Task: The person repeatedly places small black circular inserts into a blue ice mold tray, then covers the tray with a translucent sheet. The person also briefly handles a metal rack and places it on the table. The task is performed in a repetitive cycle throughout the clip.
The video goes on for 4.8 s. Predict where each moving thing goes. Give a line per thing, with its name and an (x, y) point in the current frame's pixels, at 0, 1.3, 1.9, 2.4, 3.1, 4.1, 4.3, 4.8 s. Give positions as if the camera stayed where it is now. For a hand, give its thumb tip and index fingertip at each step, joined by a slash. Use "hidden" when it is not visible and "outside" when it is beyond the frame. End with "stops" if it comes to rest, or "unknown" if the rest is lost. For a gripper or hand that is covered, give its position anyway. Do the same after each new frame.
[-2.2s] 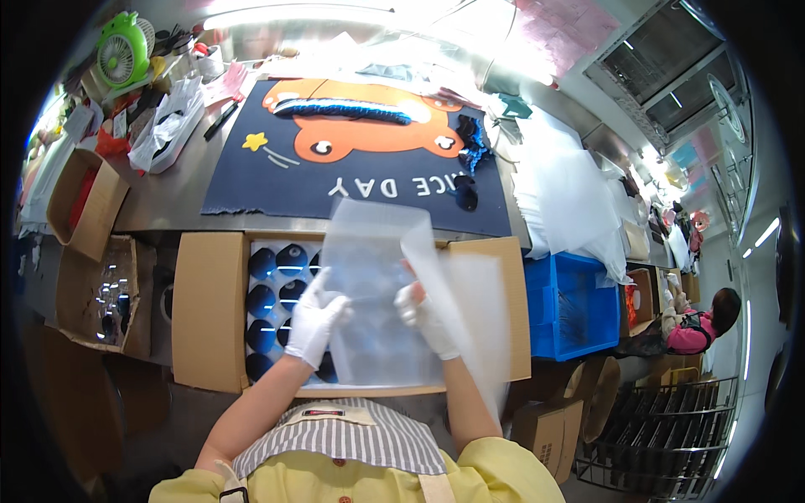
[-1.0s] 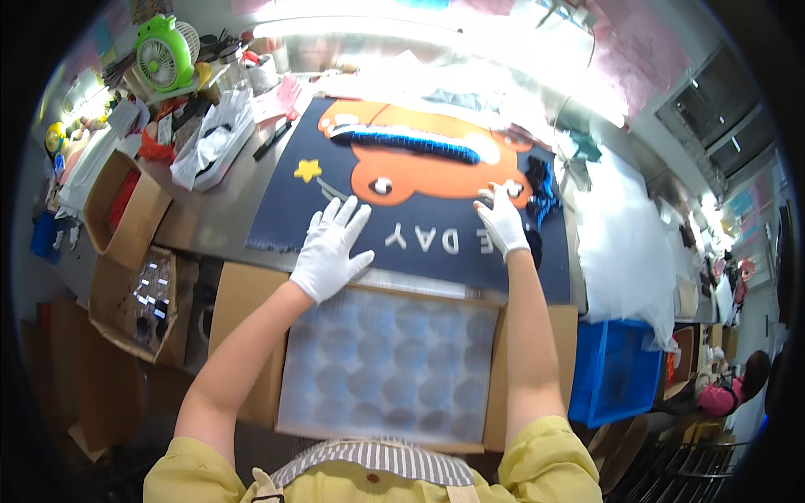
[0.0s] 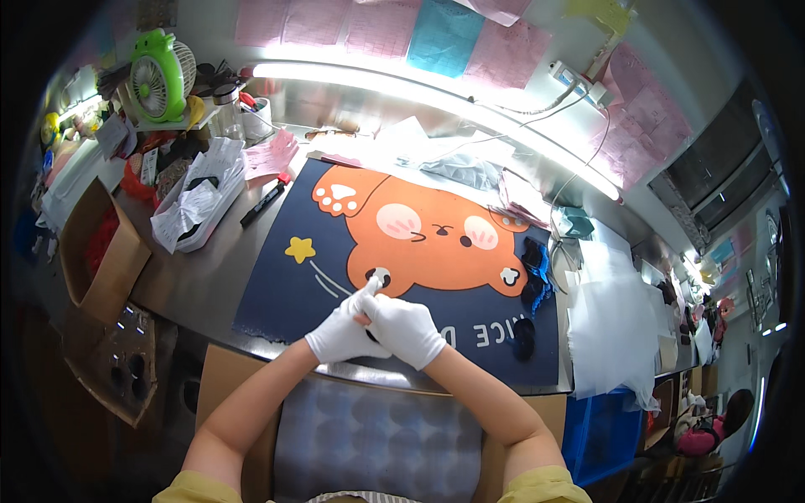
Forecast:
stack of blue-black lenses: (374, 329) (301, 461) (332, 462) (297, 486) (340, 480) (261, 461) (290, 466) (315, 493)
left hand: (385, 346)/(380, 284) (313, 446)/(312, 427) (350, 457)/(337, 431) (299, 464)/(314, 456) (351, 472)/(341, 437) (253, 436)/(263, 428) (287, 448)/(289, 428) (329, 479)/(332, 475)
right hand: (361, 312)/(372, 310) (353, 408)/(363, 409) (375, 467)/(378, 460) (329, 460)/(336, 457) (464, 459)/(473, 457) (422, 480)/(430, 481) (465, 482)/(474, 484) outside/(332, 498)

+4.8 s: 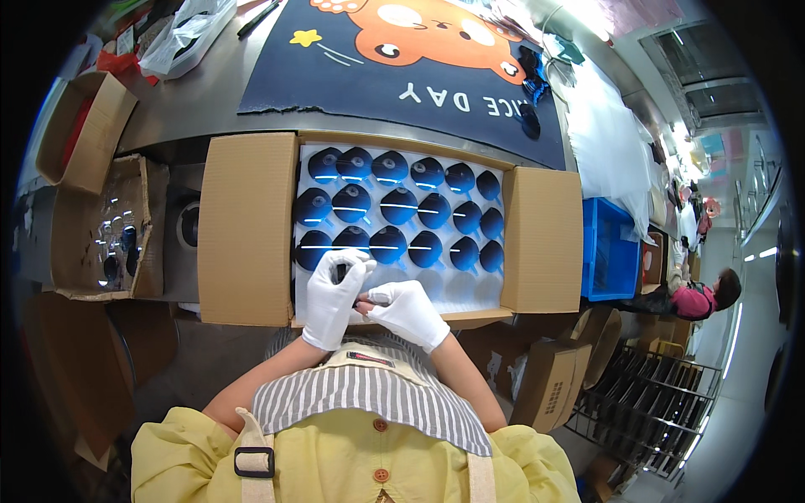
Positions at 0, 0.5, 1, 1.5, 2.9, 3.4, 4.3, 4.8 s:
translucent foam sheet: hidden hidden hidden hidden hidden (606, 142) (406, 232) (406, 233)
translucent foam sheet: hidden hidden hidden hidden hidden hidden (566, 195) (629, 238)
left hand: (356, 263)/(359, 257) (281, 208)/(284, 184) (365, 306)/(367, 300) (325, 184)/(332, 157) (378, 226)/(382, 202) (364, 247)/(364, 224) (316, 247)/(294, 212) (390, 258)/(380, 214)
right hand: (359, 307)/(359, 299) (379, 307)/(386, 306) (470, 304)/(477, 303) (451, 247)/(453, 245) (513, 275)/(509, 266) (570, 163)/(574, 163) (534, 233)/(570, 217) (655, 258)/(655, 258)

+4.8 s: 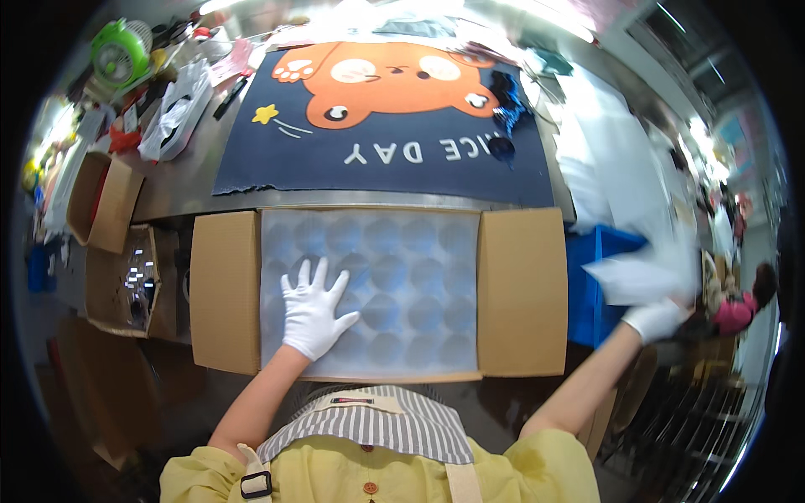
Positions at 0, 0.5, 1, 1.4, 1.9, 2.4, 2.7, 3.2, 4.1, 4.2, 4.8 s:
translucent foam sheet: (642, 270) (618, 140) hidden hidden hidden hidden hidden hidden hidden hidden hidden
metal lens rack: hidden hidden hidden hidden hidden hidden hidden (242, 69) (319, 94) (330, 98) (341, 102)
thin metal rod: hidden hidden hidden hidden hidden hidden hidden hidden hidden (328, 103) (504, 205)
left hand: (355, 318)/(344, 276) (348, 307)/(341, 262) (349, 343)/(370, 310) (349, 289)/(369, 265) (332, 416)/(349, 401) (317, 352)/(321, 324) (377, 330)/(390, 314) (255, 195)/(267, 207) (286, 92)/(296, 46) (300, 93)/(313, 55) (284, 92)/(309, 55)
right hand: (673, 291)/(674, 290) (435, 250)/(439, 204) (452, 400)/(473, 393) outside outside outside outside (267, 155)/(263, 154) (325, 95)/(342, 85) (334, 100)/(348, 89) (508, 125)/(508, 129)

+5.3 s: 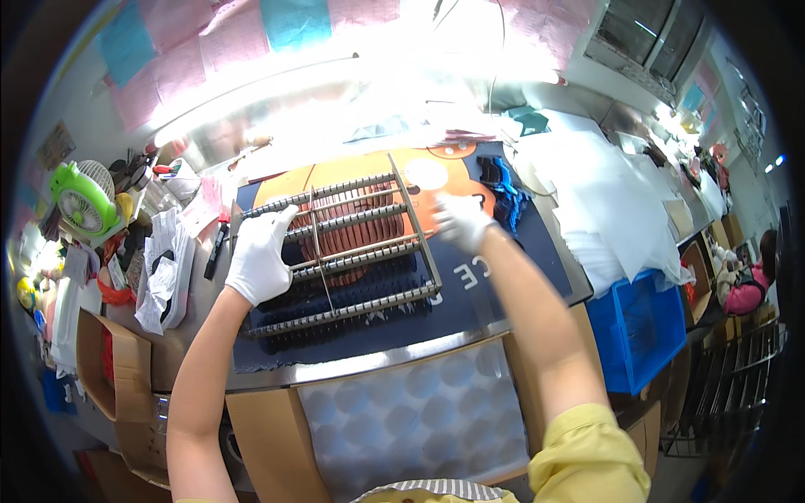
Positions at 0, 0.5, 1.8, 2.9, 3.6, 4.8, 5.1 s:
metal lens rack: (337, 251) (336, 249) (453, 408) hidden hidden hidden hidden
stack of blue-black lenses: (340, 327) (340, 327) (340, 327) (340, 327) (374, 313) (373, 441) (357, 459)
thin metal rod: (355, 251) (353, 205) hidden hidden hidden hidden hidden
left hand: (278, 258)/(292, 210) (280, 264)/(293, 213) (365, 347)/(374, 227) (174, 396)/(155, 368) (326, 347)/(279, 314) (383, 438)/(363, 419) (357, 452)/(350, 429)
right hand: (455, 184)/(458, 194) (436, 162)/(431, 173) (585, 301)/(624, 198) unknown

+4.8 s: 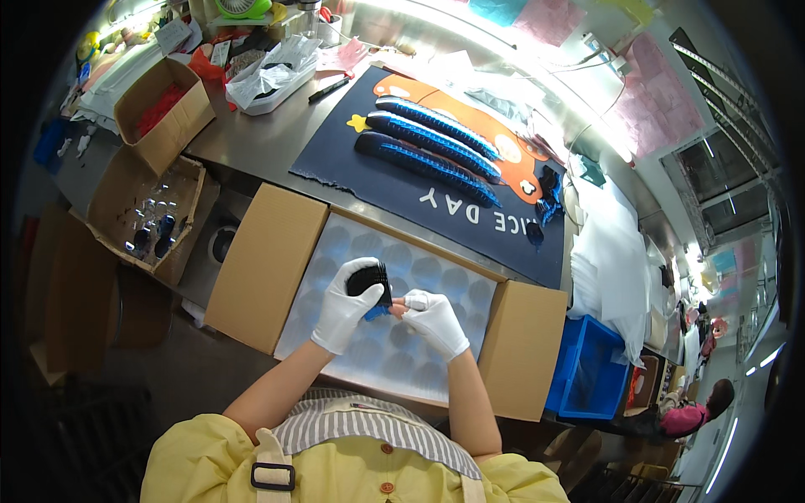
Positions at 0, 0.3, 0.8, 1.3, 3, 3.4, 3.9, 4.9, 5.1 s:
stack of blue-black lenses: (369, 287) (340, 302) (332, 320) (354, 308) (302, 300) (315, 311) hidden hidden hidden
left hand: (382, 287)/(376, 261) (345, 292)/(349, 272) (335, 315)/(338, 290) (367, 308)/(367, 285) (300, 277)/(311, 269) (322, 311)/(334, 287) (323, 316)/(337, 303) (360, 339)/(375, 318) (350, 334)/(366, 315)
right hand: (392, 300)/(390, 300) (369, 303)/(376, 302) (438, 283)/(445, 286) (370, 333)/(372, 329) (345, 339)/(353, 338) (428, 359)/(437, 364) (465, 371)/(470, 378) (453, 334)/(458, 337) (453, 311)/(461, 313)

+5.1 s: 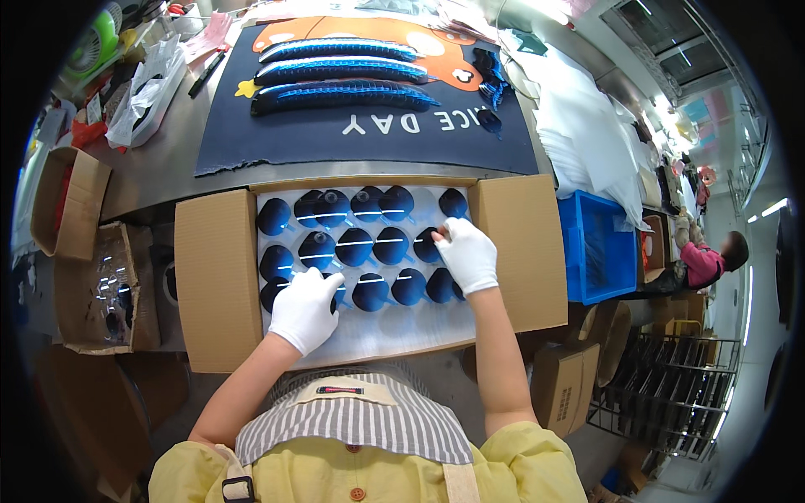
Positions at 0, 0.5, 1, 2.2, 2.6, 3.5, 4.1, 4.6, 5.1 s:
left hand: (332, 308)/(339, 281) (327, 263)/(319, 222) (347, 246)/(343, 206) (223, 268)/(201, 239) (303, 345)/(304, 324) (288, 352)/(291, 324) (378, 296)/(384, 275) (327, 284)/(332, 261) (257, 338)/(257, 326)
right hand: (431, 237)/(441, 235) (404, 221)/(419, 218) (418, 237)/(427, 238) (317, 350)/(325, 347) (433, 336)/(438, 333) (456, 307)/(459, 286) (448, 300)/(450, 266) (420, 303)/(420, 266) (390, 305)/(382, 283)

